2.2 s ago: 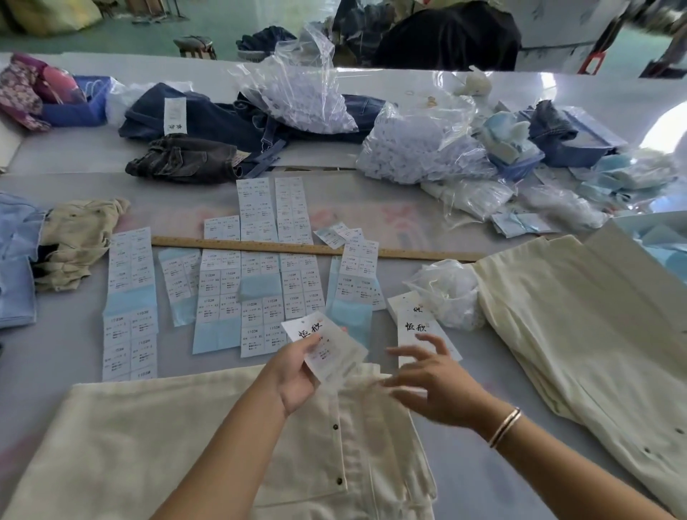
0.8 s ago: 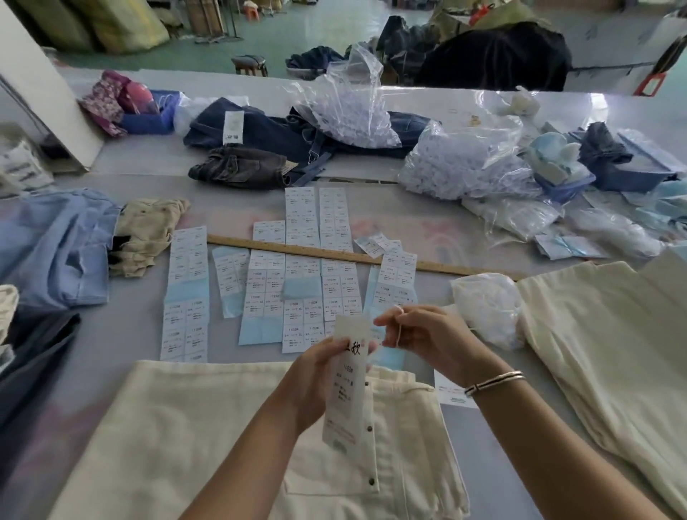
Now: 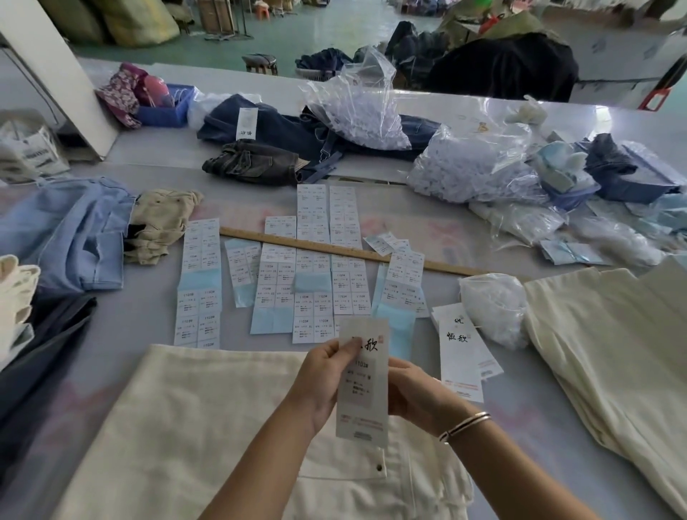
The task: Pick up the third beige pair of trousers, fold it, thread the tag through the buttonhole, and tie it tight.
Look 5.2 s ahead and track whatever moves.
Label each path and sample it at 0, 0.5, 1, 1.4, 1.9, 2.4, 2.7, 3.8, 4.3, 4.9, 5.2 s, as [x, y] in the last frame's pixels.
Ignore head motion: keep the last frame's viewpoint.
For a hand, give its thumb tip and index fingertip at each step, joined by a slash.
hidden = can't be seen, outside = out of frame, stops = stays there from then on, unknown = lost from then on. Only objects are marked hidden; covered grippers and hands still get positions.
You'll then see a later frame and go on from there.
white hang tag: [363, 381] [353, 377] [345, 392] [345, 397] [363, 412] [368, 421] [381, 438] [420, 466] [427, 456] [426, 473] [406, 409]
thin white tag string: [395, 340] [384, 355] [382, 346] [382, 349] hidden hidden hidden [420, 386] [416, 397] [411, 390] [401, 367]
left hand: [362, 337]/[376, 346] [353, 348]/[363, 340] [362, 347]/[367, 351] [368, 350]/[370, 355] [381, 359]/[361, 372] [387, 368]/[375, 378] [398, 386]/[393, 394] [411, 370]/[408, 368] [407, 374]/[411, 383] [396, 376]/[393, 378] [387, 349]/[388, 354]
right hand: [364, 370]/[348, 373] [382, 357]/[380, 368] [382, 346]/[376, 353] [383, 354]/[374, 360] [379, 365]/[366, 358] [389, 368]/[387, 361] [399, 386]/[396, 386] [419, 389]/[417, 398] [414, 380]/[409, 393] [429, 404]/[420, 391] [453, 395]/[449, 379]

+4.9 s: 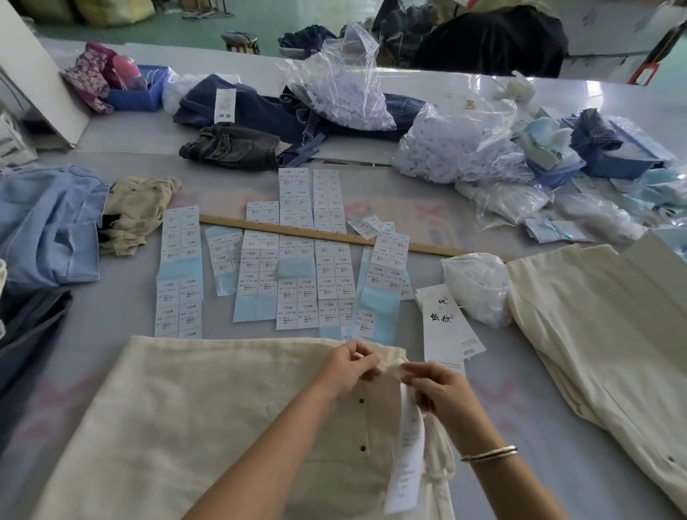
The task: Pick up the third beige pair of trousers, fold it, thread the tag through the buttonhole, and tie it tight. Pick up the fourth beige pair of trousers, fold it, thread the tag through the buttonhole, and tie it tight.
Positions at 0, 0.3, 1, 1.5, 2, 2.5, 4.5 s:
white hang tag: [407, 450] [386, 390] [377, 393] [379, 395] [376, 401] [374, 412] hidden
thin white tag string: [393, 371] [381, 349] [401, 349] [400, 348] [399, 354] [402, 355] hidden
left hand: [378, 358]/[375, 360] [369, 332]/[369, 336] [395, 345]/[403, 350] [398, 350]/[405, 354] [392, 351]/[398, 355] [406, 358]/[401, 358] unknown
right hand: [411, 384]/[401, 372] [431, 374]/[428, 359] [420, 347]/[413, 339] [401, 348]/[406, 340] [406, 348]/[398, 344] [407, 351]/[402, 355] unknown

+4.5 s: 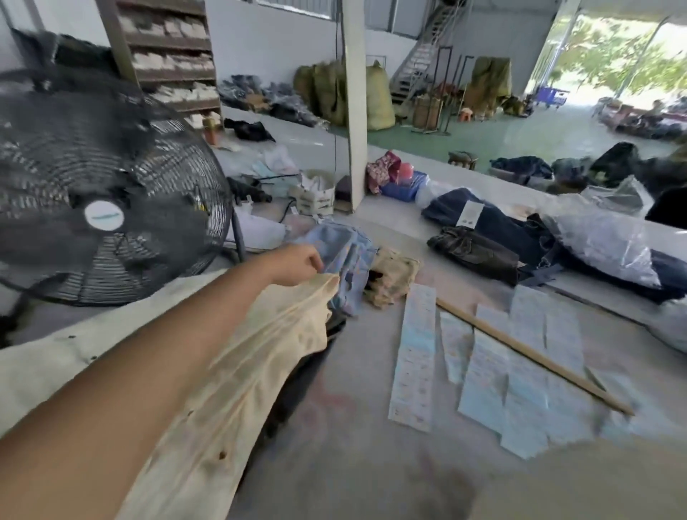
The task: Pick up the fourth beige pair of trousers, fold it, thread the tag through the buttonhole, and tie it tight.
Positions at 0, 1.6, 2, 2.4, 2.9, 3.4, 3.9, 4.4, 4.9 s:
beige trousers: hidden hidden [517, 513] outside outside [462, 517] [448, 516] [444, 516] [440, 518]

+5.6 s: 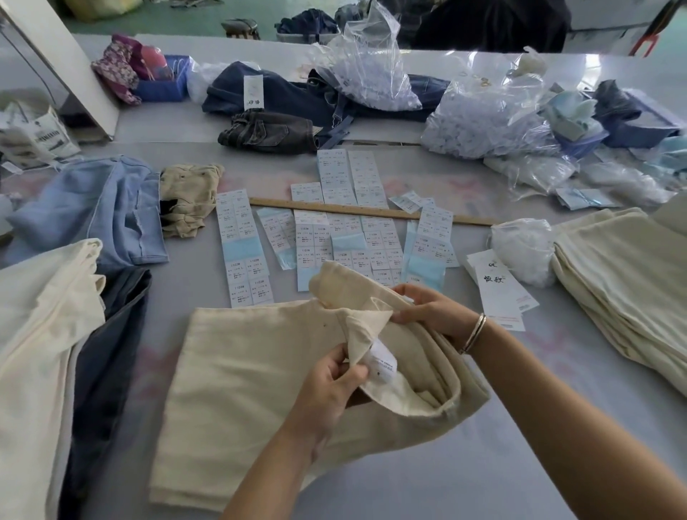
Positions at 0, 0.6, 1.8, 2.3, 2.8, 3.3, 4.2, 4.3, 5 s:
beige trousers: [301, 386] [324, 373] stops
white hang tag: [498, 296] [498, 296] [498, 284] [499, 288] [496, 296] [496, 293] [378, 325] [384, 322] [360, 300]
small white size sticker: hidden hidden hidden hidden hidden hidden [386, 263] [382, 262] [395, 219]
left hand: [371, 368]/[381, 354] [382, 401]/[356, 336] [380, 403]/[358, 337] [379, 400]/[358, 336] [380, 401]/[356, 337] [380, 399]/[357, 336] [379, 297]/[374, 296] [379, 298]/[375, 296] [356, 265]/[371, 266]
right hand: [392, 319]/[384, 304] [477, 330]/[481, 302] [498, 300]/[510, 317] [487, 311]/[502, 316] [502, 340]/[494, 319] [531, 284]/[536, 294] [380, 268]/[374, 259] [378, 268]/[372, 259] [409, 229]/[407, 229]

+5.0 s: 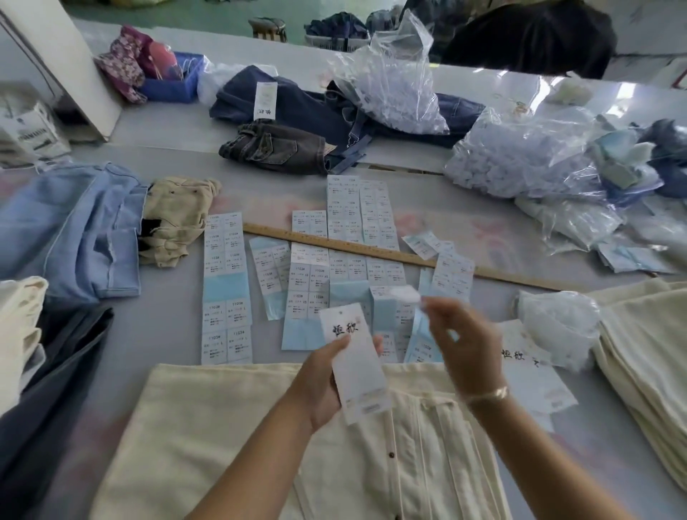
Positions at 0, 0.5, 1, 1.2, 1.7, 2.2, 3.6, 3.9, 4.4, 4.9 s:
white hang tag: [355, 362] [357, 380] [364, 394] [369, 398] [379, 399] [412, 390] [363, 471] [368, 469] [384, 489] [405, 490]
thin white tag string: hidden hidden hidden hidden hidden [598, 306] hidden hidden hidden [438, 427]
small white size sticker: [406, 295] [368, 392] [377, 406] [386, 407] [400, 403] [442, 403] [387, 513] [391, 504] [406, 518] [432, 514]
left hand: [351, 339]/[370, 339] [355, 362]/[397, 368] [381, 388]/[394, 382] [389, 391]/[396, 390] [403, 387]/[407, 383] [448, 373]/[463, 379] [403, 425]/[415, 462] [395, 416]/[409, 425] [409, 432]/[398, 454] [435, 443]/[436, 453]
right hand: [423, 313]/[420, 310] [379, 419]/[373, 411] [515, 416]/[507, 409] [591, 355]/[584, 342] [559, 304]/[568, 305] [595, 279]/[589, 291] [405, 421]/[402, 435] [407, 415]/[399, 436] [401, 428]/[400, 415] [442, 408]/[440, 418]

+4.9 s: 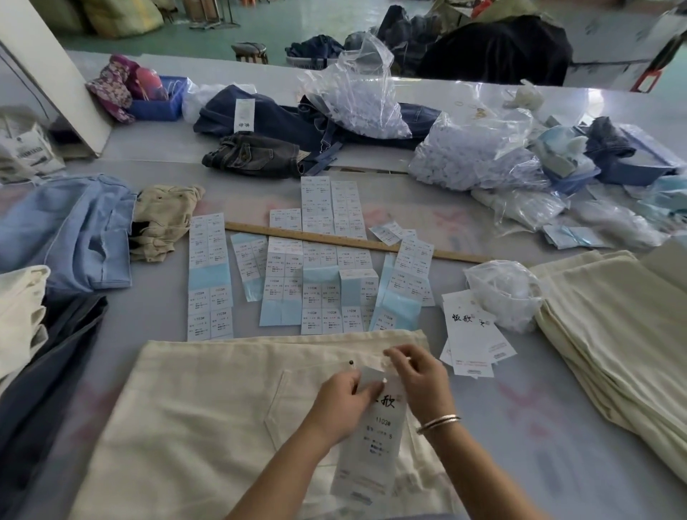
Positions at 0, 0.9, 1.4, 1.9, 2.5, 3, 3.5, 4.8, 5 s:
white hang tag: [371, 440] [411, 448] [403, 431] [397, 375] [357, 386] [355, 386] [366, 375] [371, 383] [370, 384]
thin white tag string: [384, 367] [398, 357] [388, 357] [399, 362] [387, 358] [377, 354] [388, 323] stops
left hand: [382, 380]/[384, 389] [391, 356]/[395, 355] [378, 347]/[381, 351] [394, 351]/[399, 352] [353, 346]/[356, 352] [352, 346]/[356, 353] [383, 312]/[388, 304] [390, 323]/[393, 317] [391, 321]/[394, 317]
right hand: [388, 351]/[385, 359] [396, 362]/[395, 374] [398, 369]/[391, 364] [415, 383]/[404, 370] [391, 368]/[390, 359] [385, 360]/[382, 357] [393, 314]/[389, 315] stops

